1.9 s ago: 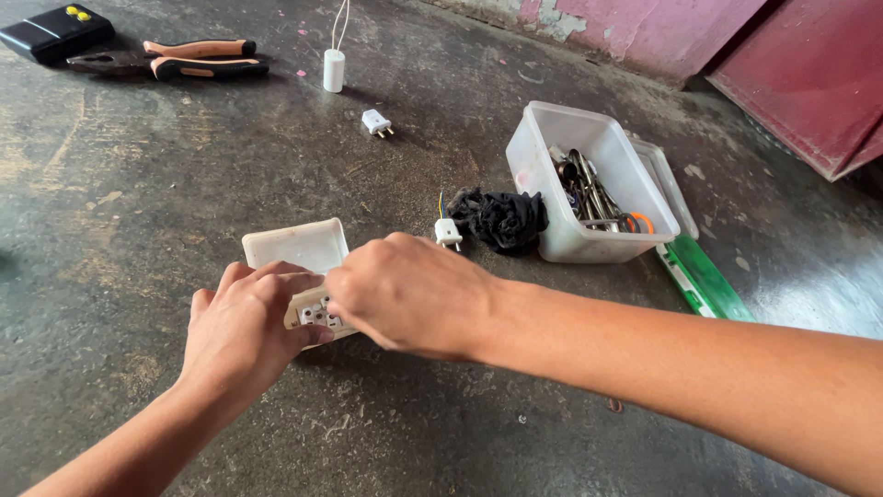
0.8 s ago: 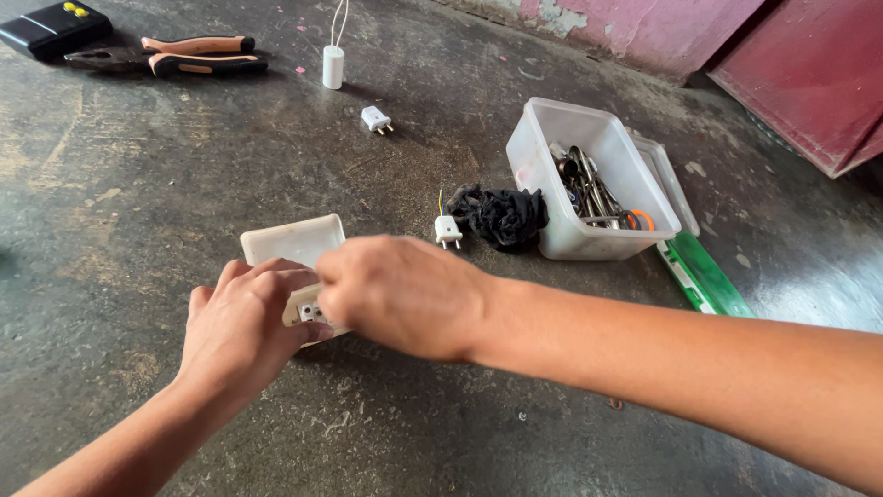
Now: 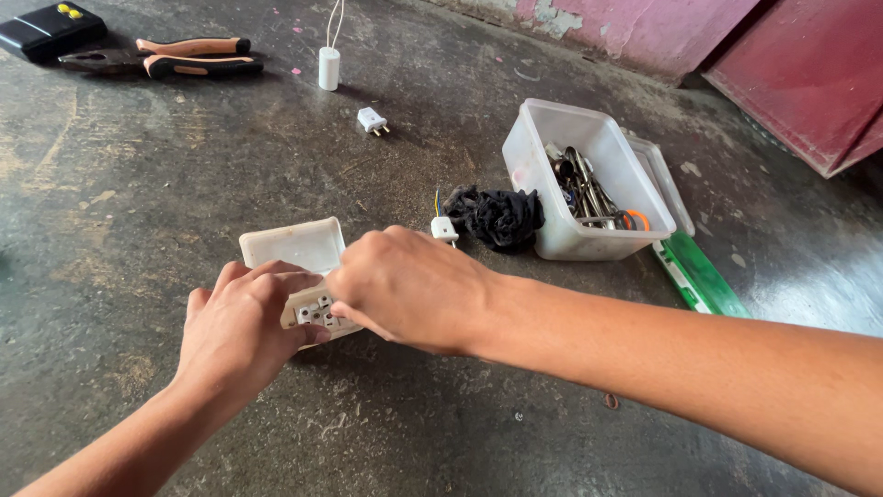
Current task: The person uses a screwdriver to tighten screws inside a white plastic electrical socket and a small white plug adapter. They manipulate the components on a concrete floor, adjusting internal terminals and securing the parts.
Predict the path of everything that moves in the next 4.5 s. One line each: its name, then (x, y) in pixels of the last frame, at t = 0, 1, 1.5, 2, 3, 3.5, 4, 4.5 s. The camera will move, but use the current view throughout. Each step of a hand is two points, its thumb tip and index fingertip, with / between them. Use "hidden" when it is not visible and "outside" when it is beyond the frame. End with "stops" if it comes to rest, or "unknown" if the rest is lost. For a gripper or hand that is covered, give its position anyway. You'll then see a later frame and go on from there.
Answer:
white plastic socket box with hinged lid: (309, 297) (312, 296) (312, 297) (312, 296) (313, 289) (311, 284) (310, 236) (328, 255)
orange and red screwdriver: hidden hidden (330, 304) (342, 306) (395, 246) (412, 233) (432, 200) (430, 201)
left hand: (325, 341)/(319, 283) (328, 339)/(319, 280) (329, 341)/(322, 280) (326, 340)/(322, 282) (306, 355)/(323, 316) (299, 336)/(331, 302) (257, 244)/(268, 223) (278, 251)/(290, 236)
right hand: (341, 311)/(362, 299) (347, 310)/(362, 302) (343, 308)/(353, 312) (343, 311)/(347, 302) (447, 212)/(448, 240) (460, 193)/(447, 216) (489, 166)/(484, 192) (486, 165)/(485, 193)

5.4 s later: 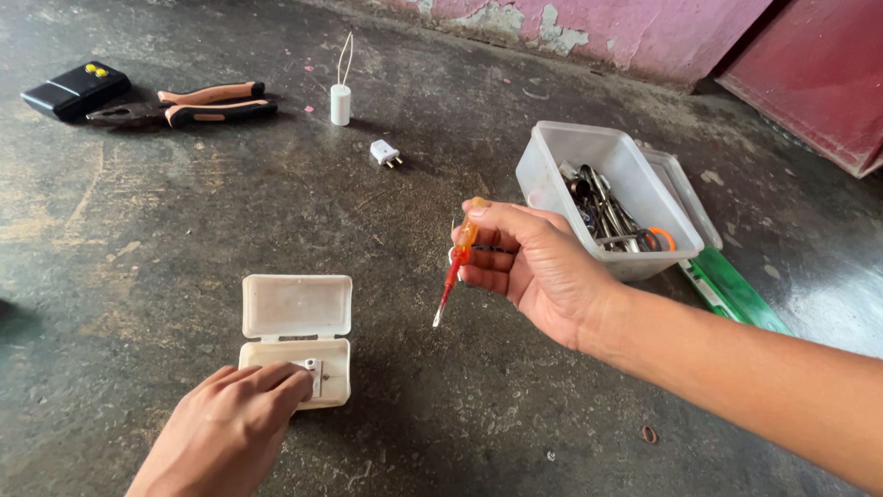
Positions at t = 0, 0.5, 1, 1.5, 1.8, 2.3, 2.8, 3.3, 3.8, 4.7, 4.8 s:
white plastic socket box with hinged lid: (297, 345) (294, 340) (294, 327) (306, 339) (305, 340) (312, 346) (310, 347) (310, 348) (310, 350) (314, 359) (314, 358)
orange and red screwdriver: (458, 258) (442, 271) (429, 278) (375, 289) (345, 310) (336, 321) (333, 332) (335, 338) (332, 340) (320, 347) (317, 350)
left hand: (278, 411)/(306, 378) (288, 412)/(313, 365) (296, 401)/(309, 362) (297, 375)/(296, 346) (305, 374)/(305, 359) (306, 375)/(306, 351) (309, 374)/(306, 355) (309, 376)/(306, 357) (311, 378)/(306, 359) (324, 425)/(316, 358) (329, 420)/(315, 347)
right hand: (480, 209)/(471, 218) (461, 220)/(451, 228) (453, 229)/(446, 229) (391, 248)/(383, 230) (357, 281)/(350, 259) (344, 303)/(341, 282) (342, 319)/(339, 299) (339, 334)/(339, 310) (340, 334)/(337, 309) (335, 347)/(320, 342) (328, 355)/(316, 340)

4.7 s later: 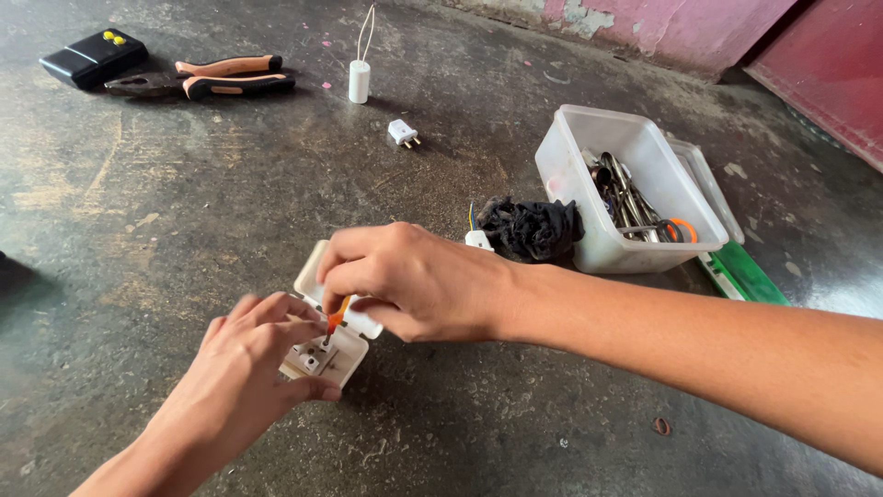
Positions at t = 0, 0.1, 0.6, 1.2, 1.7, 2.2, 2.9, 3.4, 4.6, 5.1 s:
orange and red screwdriver: (337, 316) (335, 319) (335, 336) (344, 323) (346, 321) (336, 329) (342, 331) (339, 333) (340, 322) (331, 340)
left hand: (336, 396)/(329, 331) (341, 391)/(328, 321) (319, 391)/(315, 321) (298, 370)/(311, 304) (295, 375)/(305, 319) (297, 378)/(293, 341) (293, 359)/(304, 327) (296, 379)/(302, 328) (288, 391)/(302, 327) (286, 368)/(284, 353)
right hand: (351, 317)/(337, 311) (344, 324)/(334, 309) (365, 321)/(352, 338) (354, 316)/(358, 308) (329, 310)/(361, 296) (359, 334)/(312, 335) (361, 316)/(355, 321) (339, 328)/(357, 305) (343, 325)/(338, 306) (329, 330)/(358, 288)

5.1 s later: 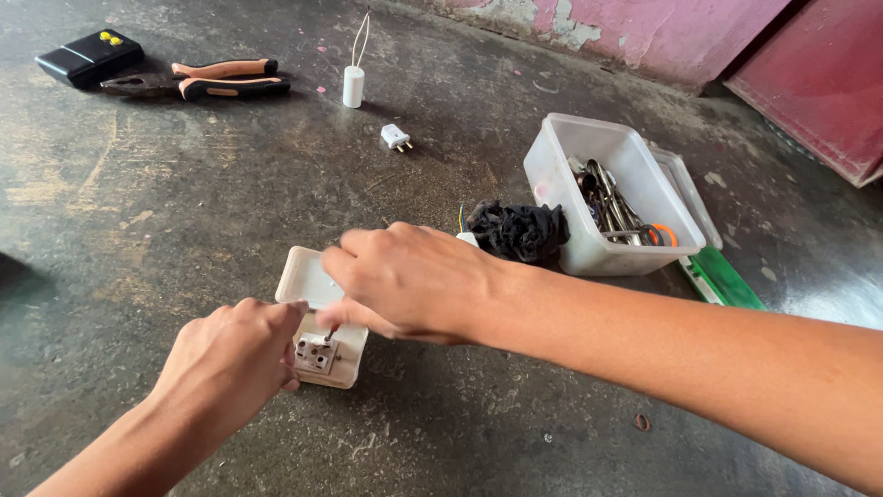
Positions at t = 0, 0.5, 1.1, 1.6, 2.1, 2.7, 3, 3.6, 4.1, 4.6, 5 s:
white plastic socket box with hinged lid: (322, 330) (325, 327) (323, 324) (322, 319) (311, 325) (322, 324) (325, 319) (339, 303) (352, 286) (342, 292) (303, 285)
orange and red screwdriver: (334, 329) (346, 316) (344, 316) (334, 322) (330, 313) (351, 305) (341, 307) (433, 135) (429, 166) (423, 173) (418, 179)
left hand: (288, 359)/(285, 344) (288, 347)/(296, 334) (287, 348)/(287, 343) (285, 344)/(292, 334) (277, 336)/(277, 337) (290, 331)/(287, 337) (294, 320)/(291, 336) (310, 300)/(320, 274) (287, 273)/(331, 261) (264, 287)/(307, 273) (317, 340)/(319, 316)
right hand: (332, 319)/(360, 279) (353, 304)/(369, 278) (345, 300)/(379, 293) (358, 303)/(367, 290) (332, 298)/(351, 294) (338, 288)/(376, 300) (332, 297)/(345, 281) (475, 124)/(469, 173) (482, 159)/(473, 204) (474, 160)/(464, 208) (470, 162)/(466, 201)

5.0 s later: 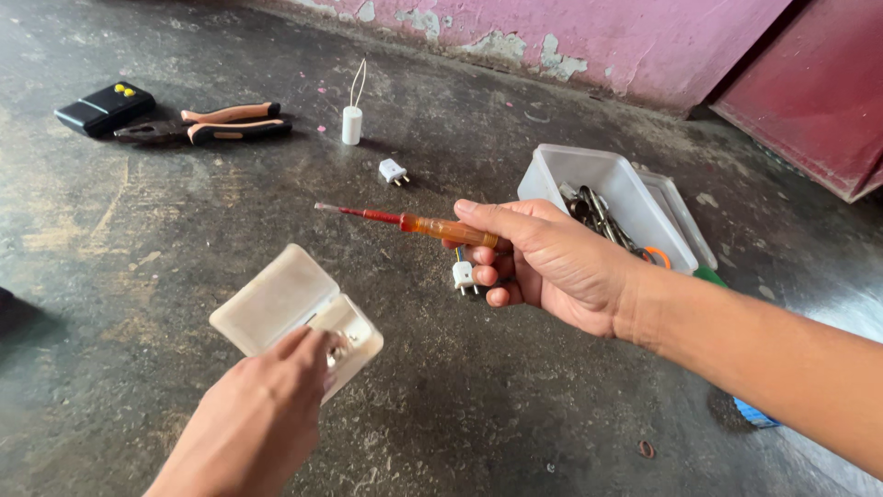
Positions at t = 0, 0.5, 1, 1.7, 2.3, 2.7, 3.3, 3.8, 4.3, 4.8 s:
white plastic socket box with hinged lid: (304, 326) (319, 367) (319, 373) (317, 376) (318, 375) (317, 377) (317, 377) (318, 377) (318, 375) (315, 368)
orange and red screwdriver: hidden (423, 334) (342, 381) (313, 396) (311, 398) (302, 408) (308, 405) (304, 395) (308, 398) (442, 303)
left hand: (317, 381)/(320, 355) (341, 428)/(329, 352) (331, 429)/(322, 358) (335, 427)/(325, 356) (334, 426)/(325, 355) (333, 427)/(322, 357) (336, 424)/(323, 353) (332, 427)/(317, 361) (335, 423)/(319, 359) (333, 431)/(270, 312)
right hand: (462, 207)/(460, 243) (452, 263)/(449, 270) (362, 353)/(354, 329) (339, 380)/(340, 352) (366, 375)/(357, 360) (368, 366)/(366, 357) (366, 362)/(374, 354) (318, 376)/(333, 356) (327, 358)/(366, 340) (474, 292)/(478, 318)

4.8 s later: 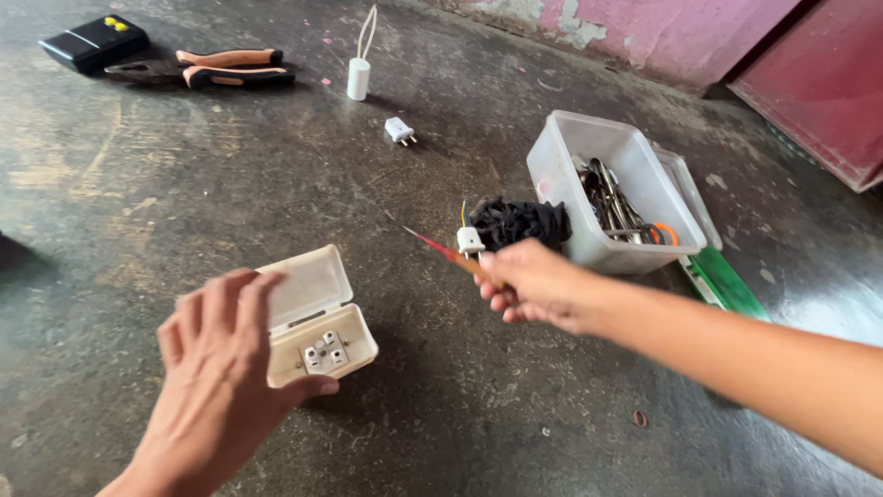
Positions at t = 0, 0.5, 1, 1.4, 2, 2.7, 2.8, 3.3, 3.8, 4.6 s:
white plastic socket box with hinged lid: (313, 327) (319, 319) (234, 251) (196, 258) (240, 295) (328, 325) (338, 329) (341, 235) (285, 285) (14, 314)
orange and red screwdriver: (455, 258) (439, 364) stops
left hand: (330, 390)/(268, 268) (322, 353)/(290, 307) (173, 287)/(221, 280) (179, 301)/(162, 285) (217, 355)/(198, 279) (250, 273)/(325, 299) (289, 295)/(320, 295) (200, 235)/(277, 268) (284, 289)/(293, 255) outside
right hand: (476, 261)/(480, 288) (451, 337)/(463, 334) (422, 302)/(420, 314) (394, 298)/(391, 319) (344, 291)/(343, 306) (350, 341)/(335, 285) (352, 340)/(335, 291) (391, 219)/(365, 238) (310, 314)/(330, 244) (280, 321)/(286, 318)

